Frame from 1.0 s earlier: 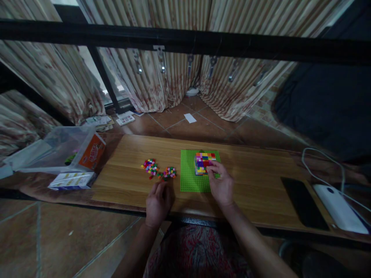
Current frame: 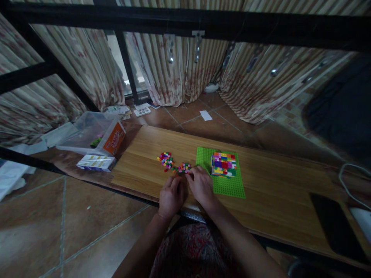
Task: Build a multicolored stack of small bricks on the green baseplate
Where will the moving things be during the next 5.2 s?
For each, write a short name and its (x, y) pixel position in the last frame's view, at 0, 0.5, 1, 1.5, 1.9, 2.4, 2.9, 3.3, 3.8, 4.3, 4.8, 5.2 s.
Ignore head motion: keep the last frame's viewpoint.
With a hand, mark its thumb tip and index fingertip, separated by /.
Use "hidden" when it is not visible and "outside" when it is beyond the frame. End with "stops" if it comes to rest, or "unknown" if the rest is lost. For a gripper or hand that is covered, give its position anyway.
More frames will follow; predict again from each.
small pink brick: (186, 171) (224, 175) (229, 165) (230, 164) (231, 164) (230, 165) (230, 165) (230, 165) (230, 165) hidden hidden hidden
small building brick: hidden hidden hidden hidden hidden hidden hidden (187, 170) (205, 180) (217, 170) stops
right hand: (188, 174)/(188, 176) (227, 179)/(221, 175) (231, 169)/(228, 164) (232, 170)/(229, 163) (232, 166)/(233, 162) (230, 166)/(231, 161) (199, 176)/(194, 173) (188, 171)/(188, 170) (207, 181)/(204, 180) (219, 173)/(217, 171) stops

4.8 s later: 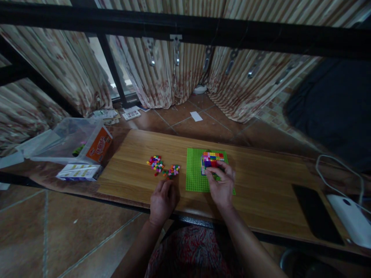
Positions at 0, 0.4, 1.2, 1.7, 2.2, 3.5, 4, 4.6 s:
small orange brick: hidden hidden hidden hidden (175, 168) (206, 174) stops
left hand: (173, 188)/(175, 184) (173, 188)/(175, 184) (172, 188)/(174, 184) (169, 186)/(173, 181) (177, 171)/(178, 167) (203, 176)/(206, 174) (203, 178)/(208, 176) (201, 178)/(207, 174)
right hand: (208, 171)/(207, 171) (208, 171)/(205, 171) (226, 172)/(226, 165) (218, 192)/(218, 184) (220, 193)/(218, 187) stops

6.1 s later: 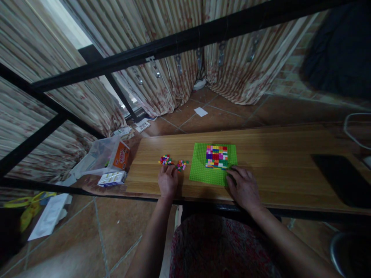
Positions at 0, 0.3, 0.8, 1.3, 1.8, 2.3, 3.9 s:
small dark red brick: hidden (173, 165) (190, 184) (210, 201) (229, 183) (234, 165) (232, 160)
left hand: (176, 169)/(176, 167) (177, 169)/(178, 167) (190, 184)/(190, 181) (216, 205)/(210, 200) (201, 197)/(203, 192) (197, 195)/(198, 192) (206, 180)/(205, 174)
right hand: (228, 178)/(226, 172) (228, 178)/(226, 172) (226, 182)/(223, 176) (213, 204)/(213, 206) (232, 185)/(228, 181) (236, 167)/(232, 167) (231, 163)/(230, 161)

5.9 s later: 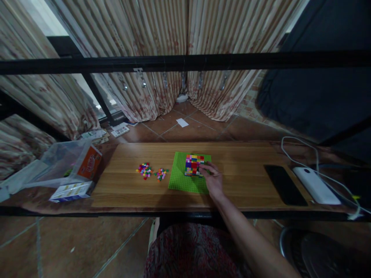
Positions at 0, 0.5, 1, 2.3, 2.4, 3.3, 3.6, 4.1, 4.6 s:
small toy brick: hidden hidden hidden hidden hidden hidden (155, 178) (158, 179) (194, 171)
right hand: (199, 167)/(199, 166) (202, 167)/(199, 168) (198, 167)/(200, 166) (204, 181)/(201, 179) (200, 186)/(196, 183) (204, 173)/(201, 172) (202, 174)/(202, 173) (205, 177)/(204, 177) (210, 179)/(208, 178)

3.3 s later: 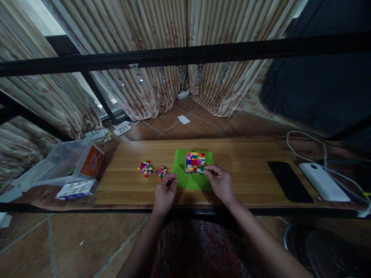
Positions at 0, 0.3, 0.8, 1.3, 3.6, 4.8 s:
small toy brick: hidden (158, 177) (161, 177) (196, 169) hidden hidden
left hand: (177, 180)/(177, 177) (158, 184)/(159, 180) (163, 180)/(164, 179) (196, 174)/(199, 172) unknown
right hand: (206, 171)/(204, 170) (205, 172)/(204, 171) (208, 175)/(207, 175) (213, 177)/(211, 176) (203, 163)/(201, 162) (200, 162)/(198, 156)

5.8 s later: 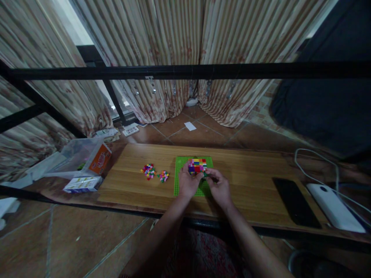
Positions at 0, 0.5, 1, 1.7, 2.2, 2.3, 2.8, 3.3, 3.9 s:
left hand: (201, 174)/(192, 161) (149, 182)/(146, 177) (134, 177)/(134, 172) (134, 177)/(136, 175) (134, 177)/(136, 175) stops
right hand: (207, 178)/(205, 173) (205, 175)/(206, 169) (198, 188)/(197, 182) (197, 165)/(200, 159) (180, 161)/(185, 153) (180, 161)/(186, 153) (190, 156)/(195, 153) (175, 168)/(173, 168) (165, 182)/(162, 185)

